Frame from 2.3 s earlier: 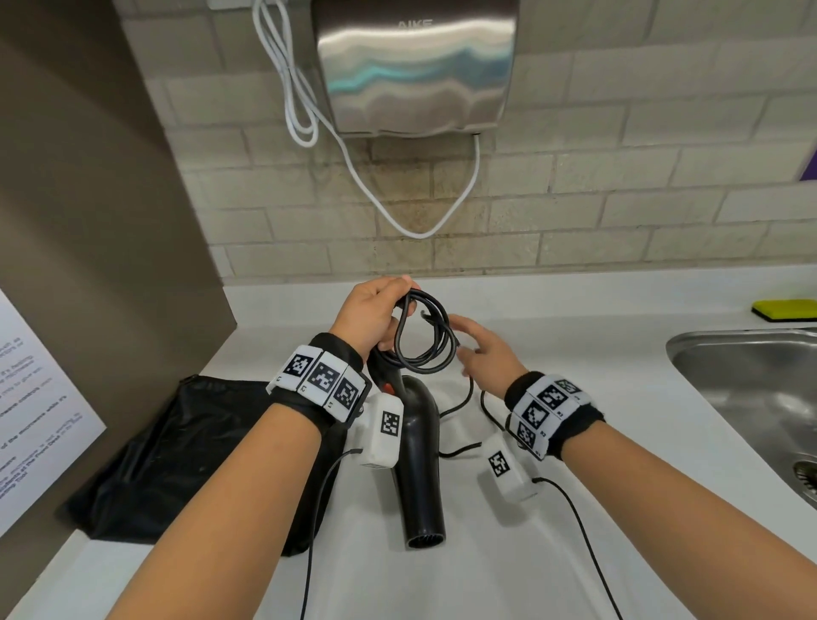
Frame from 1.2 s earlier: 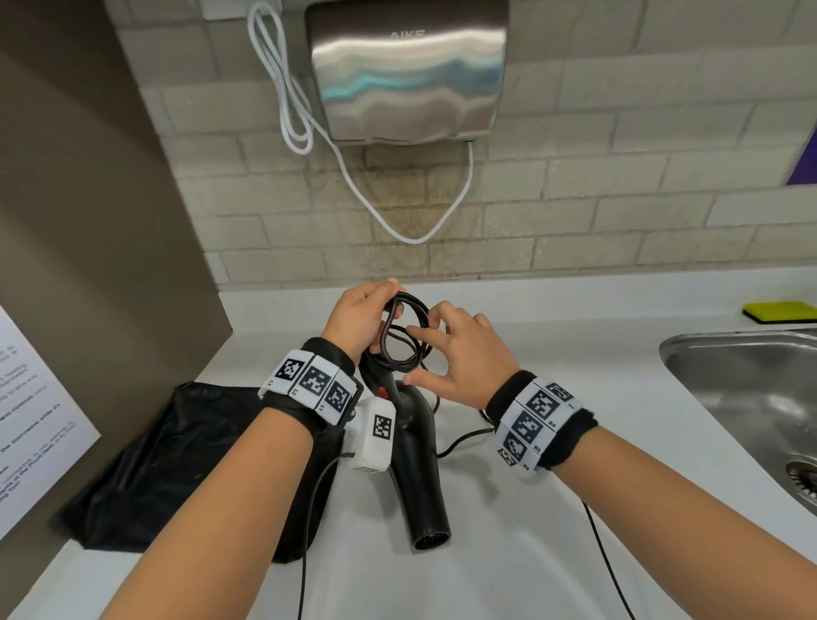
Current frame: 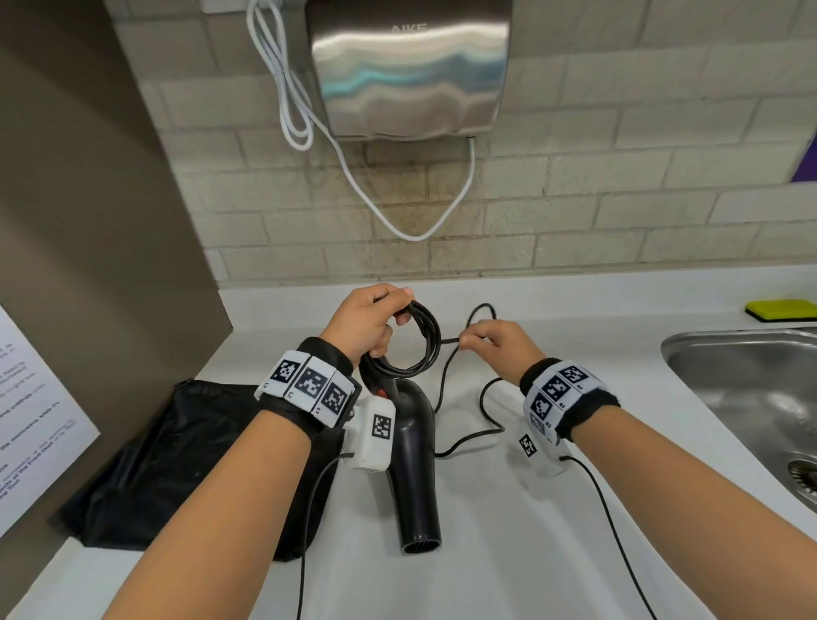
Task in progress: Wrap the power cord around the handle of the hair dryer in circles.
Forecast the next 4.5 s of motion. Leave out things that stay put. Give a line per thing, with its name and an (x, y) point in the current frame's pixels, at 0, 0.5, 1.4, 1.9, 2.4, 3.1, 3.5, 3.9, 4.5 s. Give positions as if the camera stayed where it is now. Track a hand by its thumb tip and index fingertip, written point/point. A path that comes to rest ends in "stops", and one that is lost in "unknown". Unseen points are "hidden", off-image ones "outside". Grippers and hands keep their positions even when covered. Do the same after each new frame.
black hair dryer with power cord: (407, 415) (408, 417) (413, 416) (415, 414) (418, 416) (428, 414) (435, 416) (436, 412) (443, 412)
left hand: (408, 289)/(412, 308) (413, 295)/(416, 306) (421, 290)/(438, 291) (408, 286)/(422, 285) (423, 287)/(433, 291) (451, 287)/(460, 296) (467, 289)/(479, 299) (479, 289)/(488, 302) (462, 282)/(471, 300)
right hand: (459, 337)/(456, 349) (430, 359)/(432, 374) (449, 252)/(449, 274) (500, 322)/(501, 323) (472, 366)/(482, 335) (541, 423)/(538, 419) (543, 418)/(537, 429) (565, 468)/(564, 458) (487, 331)/(511, 329)

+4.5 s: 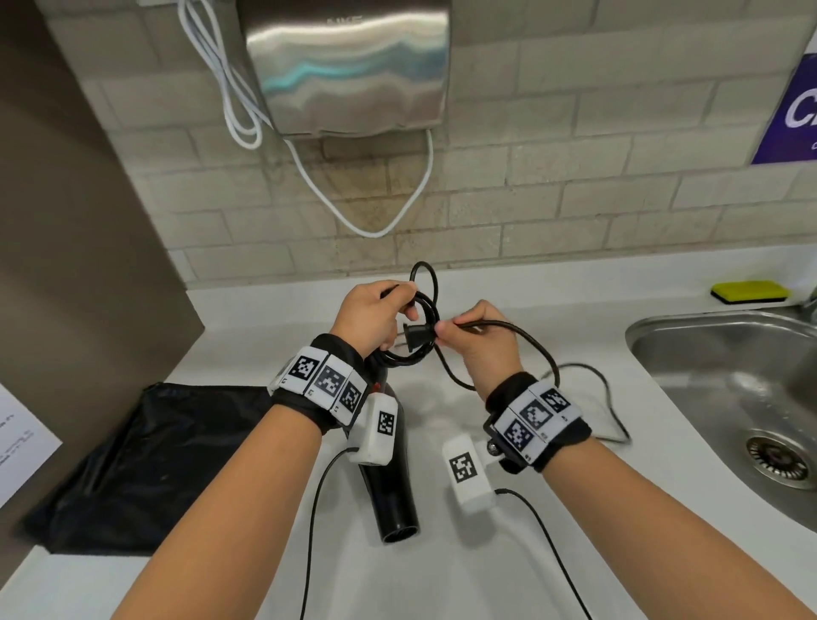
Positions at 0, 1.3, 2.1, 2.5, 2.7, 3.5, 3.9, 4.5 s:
left hand: (409, 282)/(418, 299) (371, 282)/(381, 288) (369, 288)/(386, 294) (374, 284)/(393, 289) (375, 284)/(394, 289) (358, 278)/(380, 282) (371, 279)/(391, 284) (373, 279)/(394, 283)
right hand: (435, 329)/(456, 328) (438, 391)/(432, 399) (397, 367)/(388, 337) (410, 344)/(400, 341) (460, 345)/(453, 351) (407, 315)/(425, 295) (393, 325)/(406, 308) (386, 327)/(397, 309)

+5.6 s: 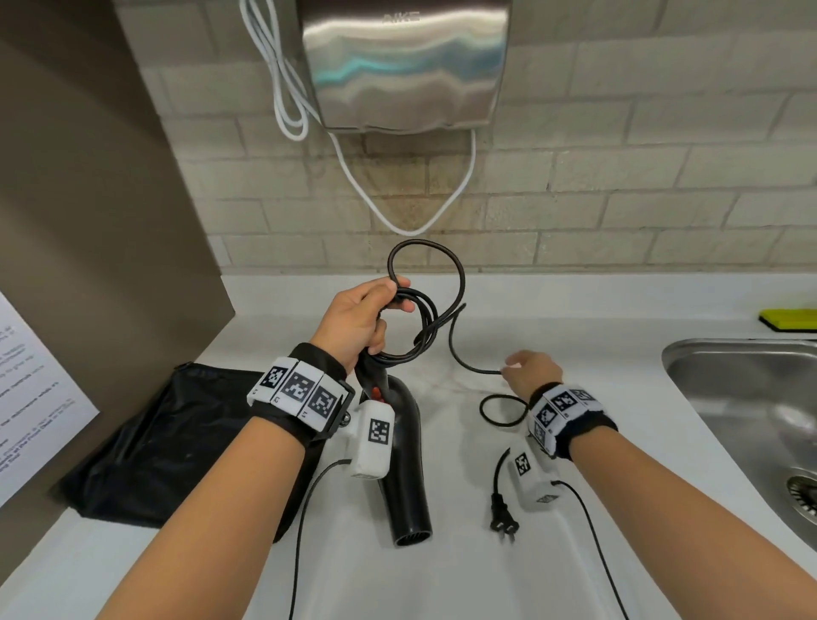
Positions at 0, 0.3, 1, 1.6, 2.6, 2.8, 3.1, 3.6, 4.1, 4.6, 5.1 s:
left hand: (388, 283)/(409, 286) (414, 282)/(432, 289) (421, 283)/(441, 288) (415, 278)/(435, 279) (428, 278)/(436, 289) (432, 298)/(437, 298) (424, 295)/(429, 295) (440, 304)/(443, 290) (433, 298)/(441, 288) stops
right hand: (506, 365)/(504, 363) (493, 284)/(466, 283) (462, 271)/(454, 255) (428, 310)/(424, 280) (424, 309)/(436, 302) (417, 323)/(412, 307) (447, 310)/(435, 332) (462, 270)/(457, 281) (486, 290)/(486, 279) (451, 433)/(442, 414) (477, 397)/(499, 373)

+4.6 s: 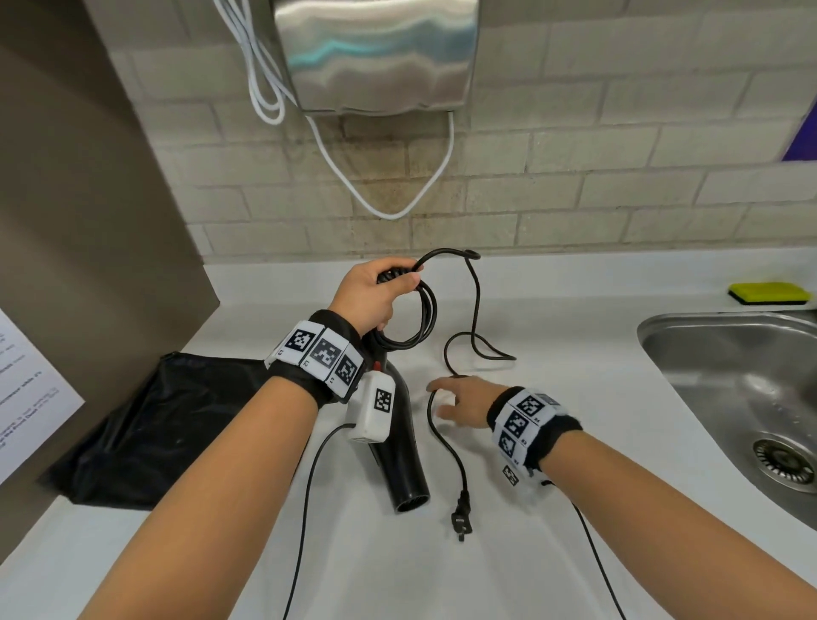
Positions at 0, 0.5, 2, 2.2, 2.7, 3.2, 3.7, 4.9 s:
left hand: (415, 275)/(420, 266) (416, 276)/(419, 267) (432, 278)/(441, 269) (414, 261)/(422, 261) (410, 253)/(421, 250) (403, 252)/(405, 246) (411, 252)/(410, 246) (412, 260)/(406, 252)
right hand: (436, 408)/(427, 391) (460, 373)/(482, 351) (440, 303)/(428, 277) (424, 309)/(431, 307) (497, 324)/(492, 339) (443, 343)/(438, 284) (470, 281)/(470, 274) (477, 287)/(447, 303)

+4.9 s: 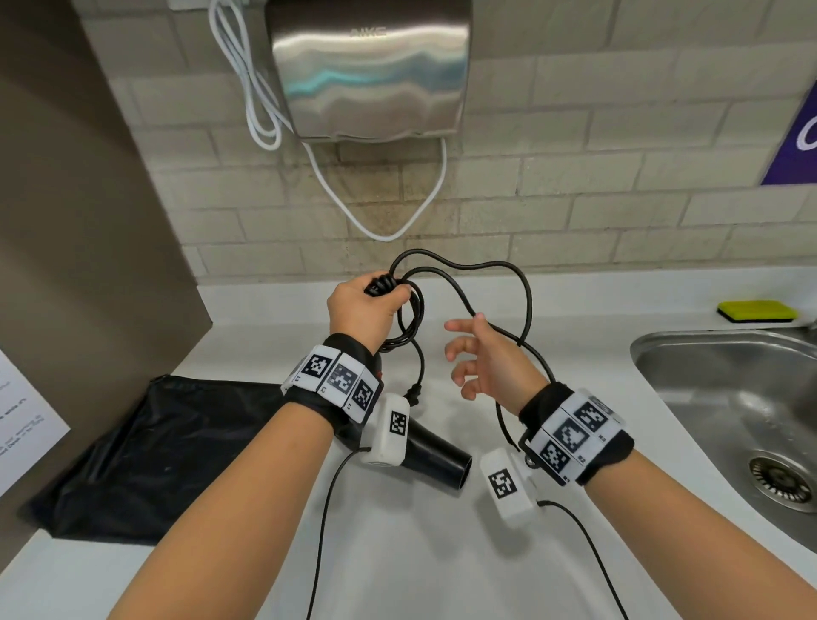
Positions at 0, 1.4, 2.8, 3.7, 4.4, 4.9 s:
left hand: (407, 284)/(400, 275) (402, 283)/(396, 280) (448, 326)/(455, 320) (416, 290)/(414, 287) (404, 281)/(408, 278) (395, 279)/(396, 267)
right hand: (471, 310)/(442, 326) (490, 336)/(495, 322) (468, 248)/(456, 232) (437, 352)/(438, 331) (501, 352)/(497, 354) (461, 346)/(441, 325)

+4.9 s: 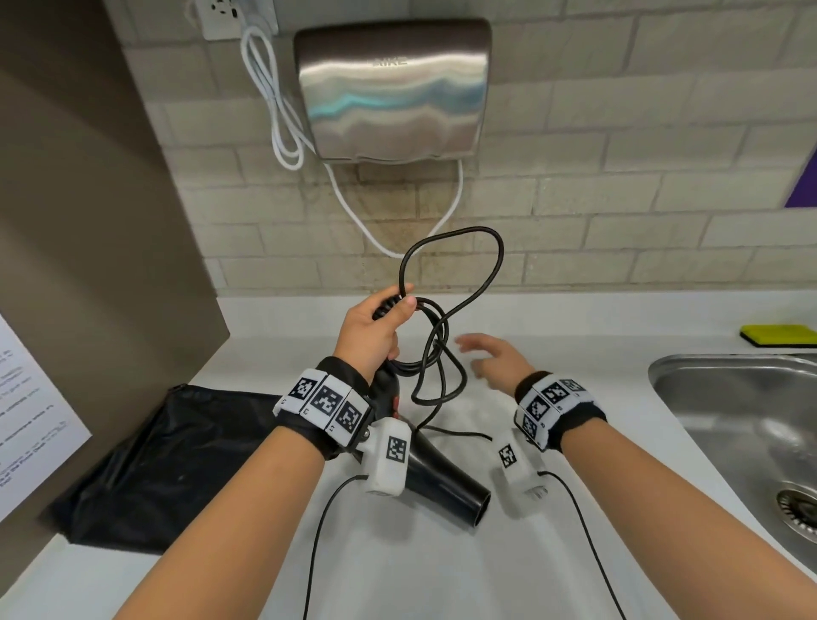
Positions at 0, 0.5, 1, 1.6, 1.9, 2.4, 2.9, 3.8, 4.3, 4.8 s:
left hand: (411, 298)/(412, 286) (408, 295)/(416, 304) (393, 297)/(401, 296) (414, 285)/(416, 283) (427, 290)/(431, 292) (431, 295)/(439, 301) (430, 298)/(438, 306) (430, 327)/(437, 324) (452, 325)/(459, 319) (436, 318)/(441, 318)
right hand: (474, 365)/(454, 343) (479, 358)/(471, 363) (524, 385)/(527, 380) (472, 298)/(459, 289) (449, 326)/(454, 301) (447, 298)/(447, 265) (430, 337)/(437, 342) (452, 314)/(446, 327) (447, 295)/(442, 305) (470, 412)/(489, 422)

